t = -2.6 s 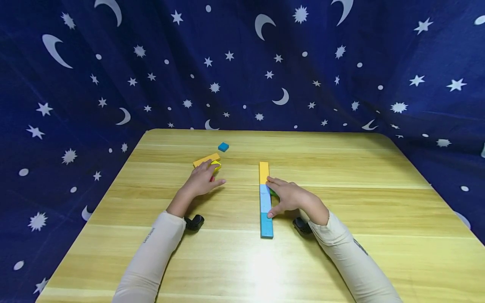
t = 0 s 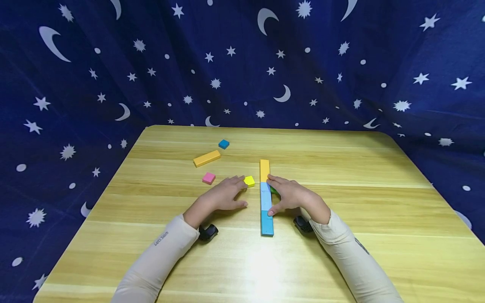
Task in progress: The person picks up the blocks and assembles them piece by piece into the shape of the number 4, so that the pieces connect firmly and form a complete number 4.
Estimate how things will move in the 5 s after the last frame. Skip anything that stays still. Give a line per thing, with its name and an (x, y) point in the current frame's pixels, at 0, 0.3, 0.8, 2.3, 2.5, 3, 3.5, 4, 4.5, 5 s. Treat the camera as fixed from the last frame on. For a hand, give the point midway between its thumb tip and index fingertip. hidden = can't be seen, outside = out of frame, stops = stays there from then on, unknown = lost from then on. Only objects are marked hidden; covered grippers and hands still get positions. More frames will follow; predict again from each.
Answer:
left hand: (252, 198) (252, 197) (256, 193) (255, 188) (255, 188) (254, 188) (254, 189) (254, 189) (253, 187) (237, 178)

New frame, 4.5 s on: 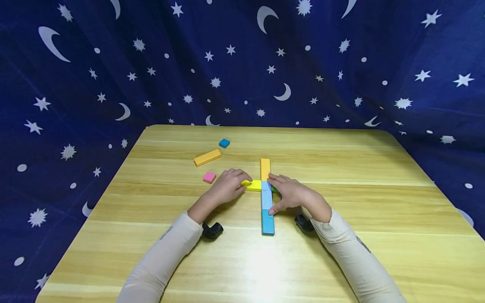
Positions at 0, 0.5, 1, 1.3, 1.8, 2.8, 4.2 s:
small pink square block: (209, 177) (210, 177) (210, 177) (217, 180) (230, 183) (234, 183) (234, 184)
left hand: (253, 186) (237, 177) (217, 180) (223, 185) (239, 186) (240, 184) (236, 189)

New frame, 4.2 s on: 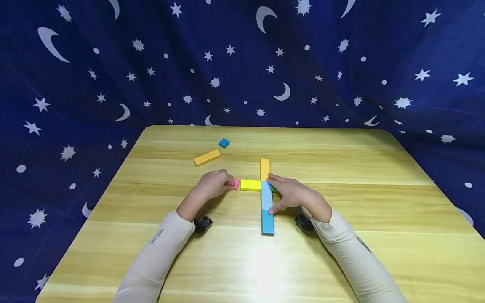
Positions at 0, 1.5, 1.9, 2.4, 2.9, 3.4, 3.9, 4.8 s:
long orange block: (207, 157) (206, 157) (212, 158) (224, 160) (234, 166) stops

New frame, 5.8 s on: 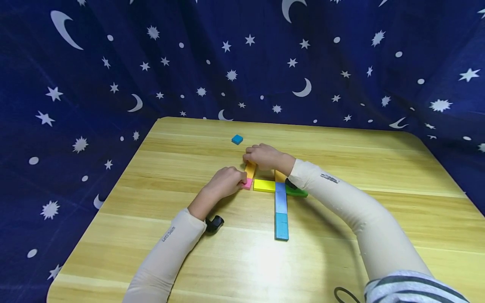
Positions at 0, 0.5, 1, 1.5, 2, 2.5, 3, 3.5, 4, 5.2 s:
small blue square block: (237, 139) (237, 139) (237, 139) (239, 141) (240, 142) (251, 143) (252, 148) (253, 150) stops
right hand: (255, 162) (255, 159) (252, 141) (232, 137) (246, 140) (256, 141) (258, 147) (260, 151) stops

